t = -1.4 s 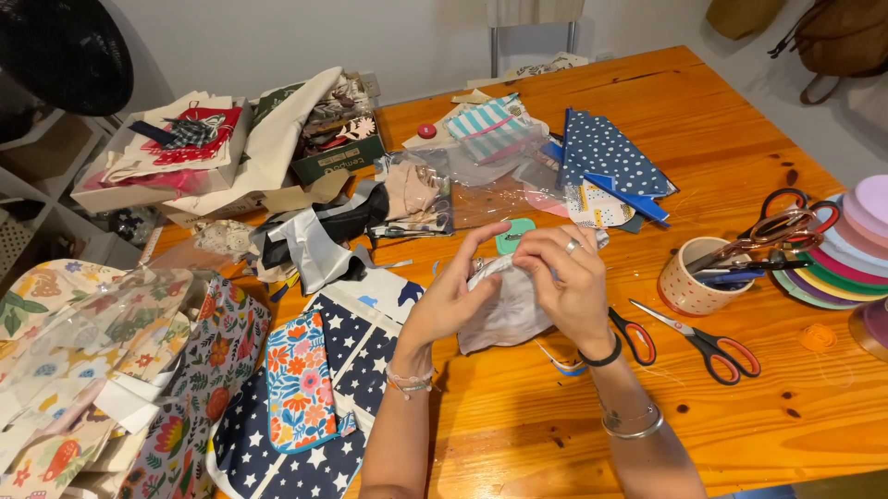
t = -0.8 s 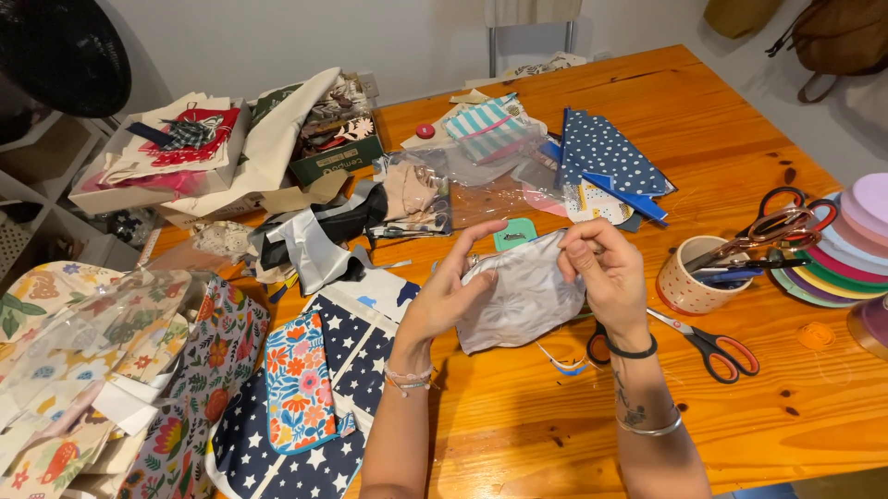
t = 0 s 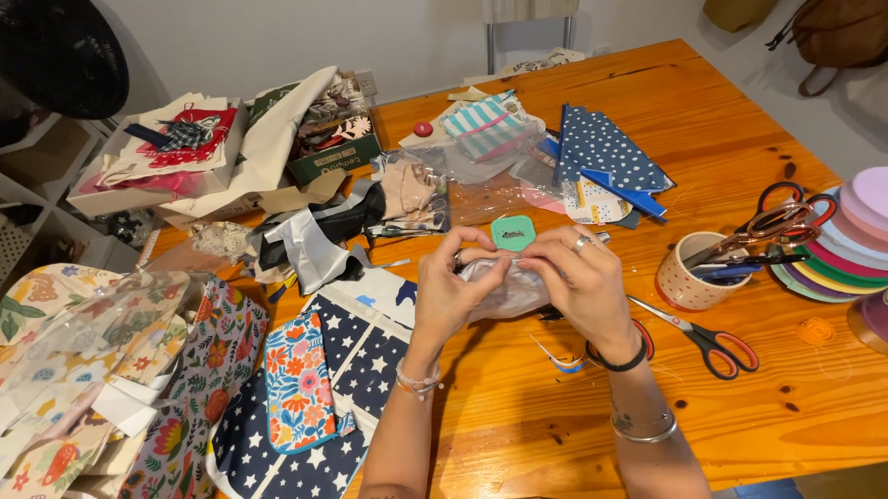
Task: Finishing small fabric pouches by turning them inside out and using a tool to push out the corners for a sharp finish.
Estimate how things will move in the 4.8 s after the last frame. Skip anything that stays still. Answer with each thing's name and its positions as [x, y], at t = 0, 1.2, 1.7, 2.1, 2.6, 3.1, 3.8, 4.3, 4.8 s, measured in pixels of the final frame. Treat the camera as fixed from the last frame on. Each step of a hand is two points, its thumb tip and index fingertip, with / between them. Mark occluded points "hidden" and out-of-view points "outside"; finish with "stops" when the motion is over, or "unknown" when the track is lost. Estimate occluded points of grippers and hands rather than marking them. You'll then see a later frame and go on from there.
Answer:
white and light blue fabric pouch: [509, 290] [517, 287] [517, 283] [501, 275] [521, 272] [517, 283] stops
green thread snips with black blades: [552, 315] [552, 315] [552, 315] [565, 311] [621, 239] [523, 241] [532, 234] stops
left hand: [509, 263]/[492, 250] [484, 248]/[480, 219] [487, 245]/[487, 236] [479, 243]/[478, 233] [478, 237]/[492, 227] [498, 239]/[505, 220] stops
right hand: [522, 254]/[520, 257] [553, 239]/[556, 243] [645, 207]/[636, 203] [579, 318]/[572, 300] [651, 248]/[647, 216] [533, 248]/[531, 220] stops

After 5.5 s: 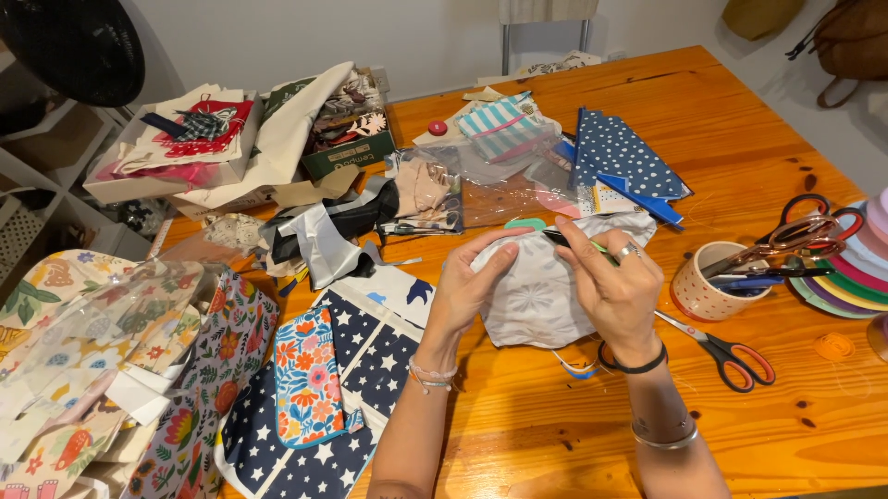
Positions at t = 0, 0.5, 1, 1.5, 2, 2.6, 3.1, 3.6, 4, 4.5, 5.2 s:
white and light blue fabric pouch: [538, 288] [537, 286] [536, 286] [538, 295] [536, 288] [541, 282] [541, 289] [559, 281] [569, 298] [568, 317] [538, 320]
green thread snips with black blades: [574, 243] [572, 247] [570, 247] [580, 241] [565, 287] [627, 260] [585, 277] [636, 257] [647, 254] [638, 266] [634, 266]
left hand: [522, 241]/[526, 224] [524, 244]/[532, 225] [520, 243]/[530, 224] [517, 253]/[521, 217] [527, 272]/[534, 220] [502, 253]/[527, 231] [526, 259]/[525, 250] [519, 258]/[518, 252] [530, 268]/[523, 268] [529, 268]/[534, 269] [474, 235]/[492, 258]
right hand: [564, 246]/[558, 227] [559, 250]/[554, 234] [556, 253]/[550, 234] [566, 246]/[566, 219] [547, 262]/[544, 260] [610, 222]/[609, 225] [566, 250]/[567, 250] [596, 234]/[613, 220] [601, 234]/[612, 232] [590, 252]/[595, 245] [588, 266]/[591, 261]

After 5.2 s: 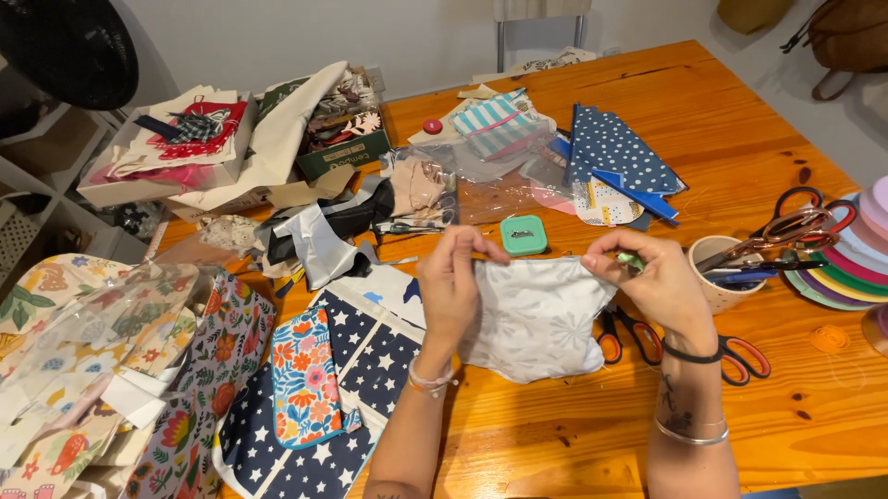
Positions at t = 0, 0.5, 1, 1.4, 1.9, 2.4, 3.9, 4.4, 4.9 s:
white and light blue fabric pouch: [533, 316] [530, 298] [529, 280] [531, 288] [529, 291] [528, 290] [535, 284] stops
green thread snips with black blades: [627, 261] [644, 254] [584, 247] [573, 245] [569, 247] [569, 247] [574, 261] stops
left hand: [468, 232]/[486, 255] [490, 247]/[463, 201] [503, 236]/[521, 220] [508, 240]/[526, 227] [512, 242]/[529, 228] [509, 245]/[528, 229] [509, 235]/[524, 218] stops
right hand: [582, 261]/[585, 256] [594, 246]/[595, 242] [566, 259]/[552, 220] [556, 253]/[545, 229] [554, 250]/[540, 231] [552, 251]/[538, 232] [568, 254]/[558, 249] [563, 251]/[543, 254] [560, 250]/[540, 250]

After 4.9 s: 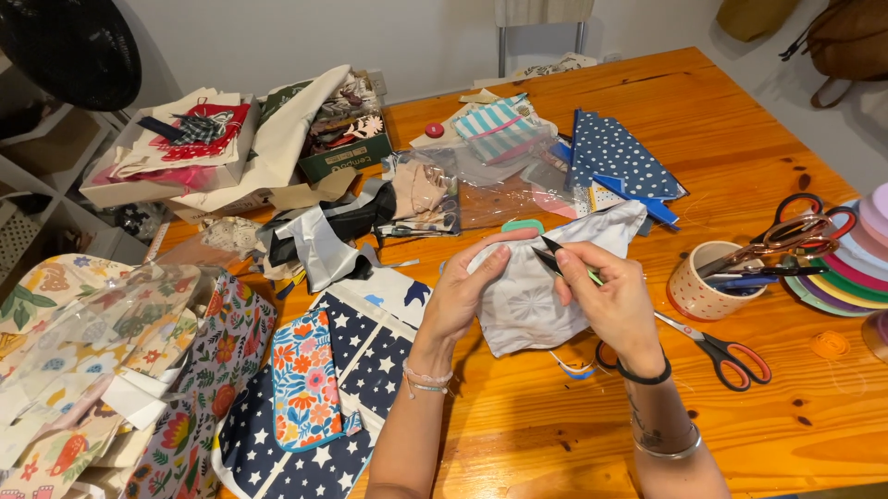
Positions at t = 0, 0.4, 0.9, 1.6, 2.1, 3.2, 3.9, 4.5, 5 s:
green thread snips with black blades: [573, 265] [573, 265] [567, 261] [575, 260] [585, 257] [571, 261] [564, 245] stops
left hand: [512, 242]/[526, 223] [513, 243]/[527, 224] [512, 240]/[525, 221] [533, 261]/[554, 237] [528, 245]/[546, 225] [523, 244]/[540, 221] [512, 244]/[522, 246] [515, 241]/[530, 242] [514, 240]/[528, 238]
right hand: [561, 255]/[541, 254] [560, 254]/[540, 255] [563, 249]/[543, 254] [554, 253]/[555, 253] [558, 253]/[563, 253] [546, 262]/[549, 257] [544, 253]/[540, 215] stops

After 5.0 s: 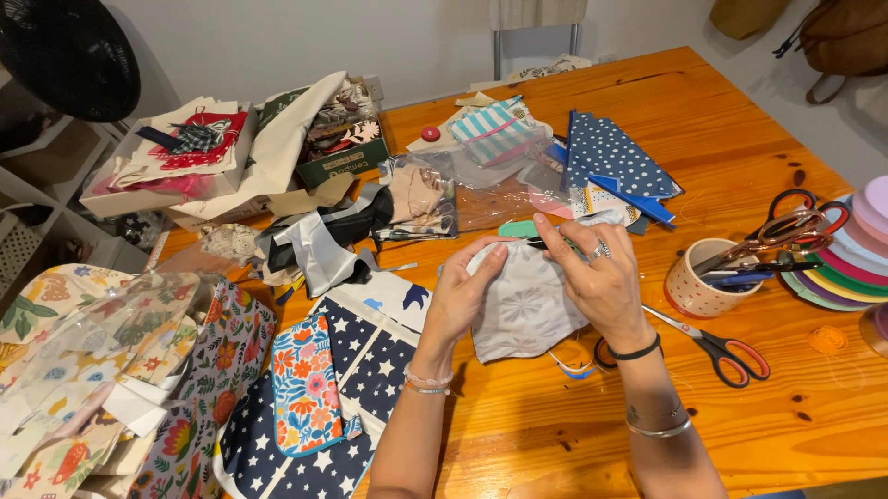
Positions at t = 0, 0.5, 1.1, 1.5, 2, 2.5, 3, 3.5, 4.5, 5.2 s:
white and light blue fabric pouch: [527, 299] [526, 299] [521, 222] [545, 292] [541, 316] [546, 321] [546, 316] [542, 309] [543, 296] [522, 291]
green thread snips with black blades: [563, 245] [559, 247] [578, 272] [612, 256] [599, 261] [600, 261] [601, 263] [603, 265] [628, 254] [550, 293]
left hand: [509, 242]/[523, 240] [511, 245]/[527, 244] [522, 258]/[523, 240] [522, 249]/[519, 217] [500, 244]/[505, 244] [519, 253]/[521, 256] [525, 260]/[527, 263] [478, 234]/[490, 239] [479, 239]/[476, 230] [496, 261]/[514, 243]
right hand: [546, 246]/[535, 219] [542, 247]/[530, 220] [523, 263]/[529, 235] [555, 255]/[551, 237] [544, 277]/[544, 258] [543, 279]/[545, 262] [544, 278]/[545, 264] [548, 274]/[548, 262] [569, 254]/[572, 242] [527, 259]/[513, 238]

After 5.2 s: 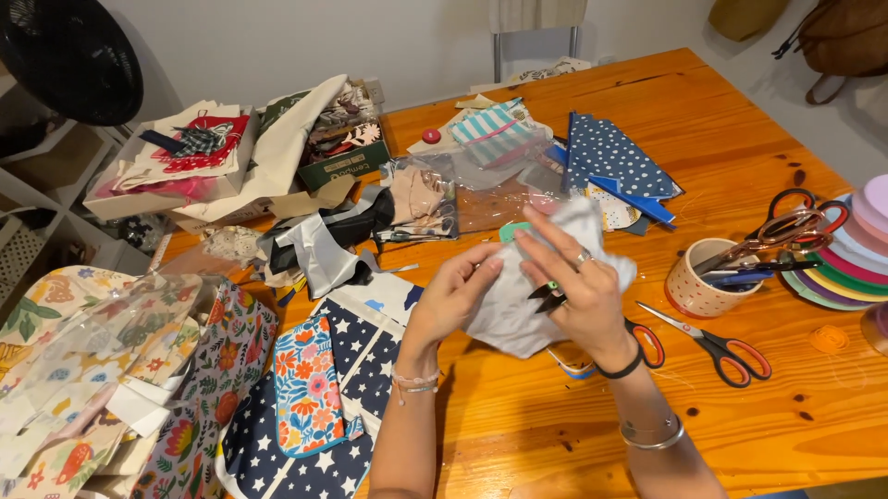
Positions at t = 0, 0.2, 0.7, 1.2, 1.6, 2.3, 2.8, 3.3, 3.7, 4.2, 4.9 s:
white and light blue fabric pouch: [524, 291] [530, 316] [537, 306] [532, 306] [527, 308] [521, 312] [524, 304] [525, 313] [526, 314] [530, 303] [531, 304]
green thread snips with black blades: [552, 292] [570, 282] [603, 270] [599, 264] [565, 267] [568, 270] [564, 261] [569, 269] [571, 270] [559, 277] [565, 273]
left hand: [499, 261]/[517, 243] [523, 274]/[538, 258] [526, 269]/[532, 257] [522, 265]/[529, 252] [525, 265]/[539, 254] [524, 264]/[533, 251] [525, 262]/[535, 252] [527, 270]/[540, 257] [529, 271]/[541, 258] [522, 259]/[537, 249] [517, 257]/[530, 246]
right hand: [529, 258]/[515, 237] [537, 263]/[532, 261] [558, 253]/[558, 245] [556, 266]/[563, 271] [554, 266]/[553, 273] [526, 293]/[556, 239] [548, 257]/[551, 253] [560, 265]/[548, 266] [563, 263]/[547, 265] [545, 261]/[537, 260] [541, 250]/[544, 259]

